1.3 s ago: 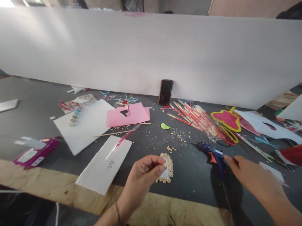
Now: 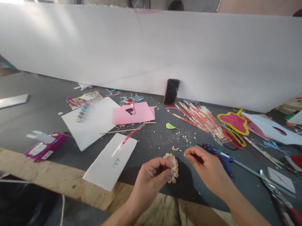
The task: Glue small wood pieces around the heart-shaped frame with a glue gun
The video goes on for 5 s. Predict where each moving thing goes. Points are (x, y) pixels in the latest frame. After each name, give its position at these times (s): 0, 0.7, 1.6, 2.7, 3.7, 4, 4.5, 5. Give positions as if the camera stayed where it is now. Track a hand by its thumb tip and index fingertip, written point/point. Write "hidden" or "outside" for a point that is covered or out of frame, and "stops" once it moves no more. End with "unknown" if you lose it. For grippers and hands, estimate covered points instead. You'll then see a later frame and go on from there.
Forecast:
small cluster of glued wood pieces: hidden (202, 184) (201, 184) (200, 184) (197, 185) (197, 184) (195, 182) (192, 180)
left hand: (175, 170)/(173, 169) (199, 185)/(199, 186) (206, 188)/(200, 183) (199, 183)/(201, 187) (195, 184)/(196, 185) (192, 182)/(198, 183) (196, 181)/(201, 187) (189, 177)/(194, 179)
right hand: (185, 154)/(184, 159) (205, 183)/(204, 192) (204, 186)/(198, 188) (201, 186)/(198, 191) (200, 186)/(192, 179) (201, 186)/(193, 187) (199, 184)/(194, 192) (201, 185)/(190, 184)

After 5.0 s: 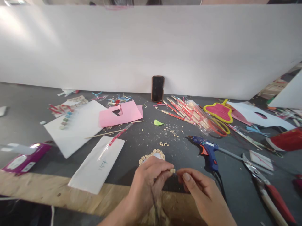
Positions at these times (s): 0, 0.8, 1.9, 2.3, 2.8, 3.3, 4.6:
blue hot glue gun: (207, 149) (207, 149) (207, 149) (207, 149) (207, 149) (207, 149) (225, 159)
green leaf-shaped cutout: (158, 122) (158, 122) (158, 122) (160, 129) (175, 116) stops
small cluster of glued wood pieces: (173, 171) (139, 153) (135, 122) (141, 114) hidden hidden hidden
left hand: (169, 168)/(175, 169) (136, 152)/(136, 151) (138, 121)/(136, 123) (140, 111)/(141, 115) (154, 128)/(154, 128) (165, 137)/(166, 136) (166, 138)/(171, 139)
right hand: (182, 175)/(175, 175) (177, 170)/(175, 161) (241, 138)/(236, 136) (167, 127)/(166, 122) (180, 118)/(181, 113) (199, 154)/(195, 146) (215, 168)/(210, 157)

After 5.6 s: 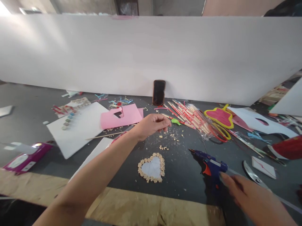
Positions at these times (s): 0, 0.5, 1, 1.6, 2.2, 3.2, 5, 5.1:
left hand: (171, 121)/(170, 128) (173, 119)/(170, 126) (167, 144)/(170, 128) (174, 146)/(174, 136) (177, 148)/(178, 133) (160, 136)/(160, 133) (170, 148)/(173, 146) (171, 153)/(174, 152)
right hand: (222, 174)/(231, 187) (158, 129)/(158, 125) (174, 122)/(174, 123) (182, 133)/(179, 132) (181, 141)/(177, 144) (174, 143)/(174, 137) unknown

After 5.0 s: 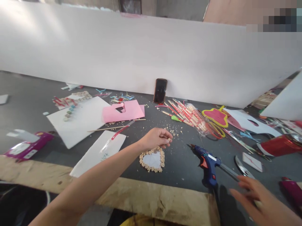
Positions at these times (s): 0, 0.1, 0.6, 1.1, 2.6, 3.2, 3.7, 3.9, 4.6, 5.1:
blue hot glue gun: (208, 159) (208, 159) (208, 154) (214, 152) (208, 156) (213, 152) (213, 154) (214, 156) (207, 160) (216, 152)
tiny wood piece: hidden hidden hidden hidden (176, 141) (172, 140) (179, 145) (177, 146) (179, 149) (181, 151)
left hand: (170, 141)/(173, 140) (171, 146)/(174, 145) (171, 145)/(178, 142) (164, 140)/(166, 143) (178, 143)/(176, 139) (173, 141)/(173, 138) (180, 146)/(180, 145) (177, 147)/(179, 146) (185, 159)/(188, 159) (179, 152)/(181, 151)

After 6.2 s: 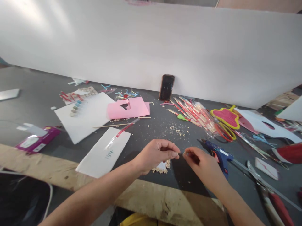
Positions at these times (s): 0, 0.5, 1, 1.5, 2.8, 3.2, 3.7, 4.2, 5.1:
small cluster of glued wood pieces: (189, 163) (193, 172) (192, 174) (191, 174) (191, 175) stops
left hand: (179, 154)/(179, 153) (185, 170)/(189, 170) (185, 171)/(189, 175) (185, 171)/(189, 175) (185, 171)/(190, 175) (185, 171)/(190, 173) (188, 171)/(192, 176) (188, 172)/(191, 176) (185, 173)/(190, 177)
right hand: (185, 155)/(185, 155) (194, 174)/(189, 169) (194, 176)/(190, 171) (192, 174)/(187, 170) (192, 177)/(188, 173) (194, 175)/(188, 171) (193, 176)/(186, 173) stops

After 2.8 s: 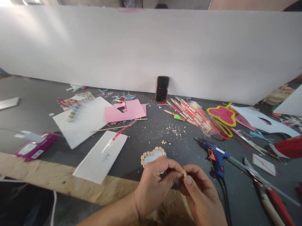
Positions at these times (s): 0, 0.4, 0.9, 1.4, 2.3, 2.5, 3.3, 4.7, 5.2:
small cluster of glued wood pieces: (184, 173) (185, 172) (185, 175) (184, 174) (184, 175) (184, 174) (182, 179) (182, 178) (184, 175)
left hand: (178, 170)/(183, 174) (178, 170)/(182, 172) (180, 169)/(184, 175) (179, 171)/(183, 174) (176, 172)/(182, 176) (174, 166)/(177, 170) (187, 181)/(182, 184) (181, 179)/(182, 180) (182, 177)/(183, 172)
right hand: (185, 175)/(181, 172) (186, 174)/(181, 170) (185, 174)/(180, 172) (186, 174)/(180, 174) (185, 176)/(180, 174) (185, 176)/(182, 173) (184, 182)/(179, 179) (185, 181)/(182, 183) (189, 176)/(186, 177)

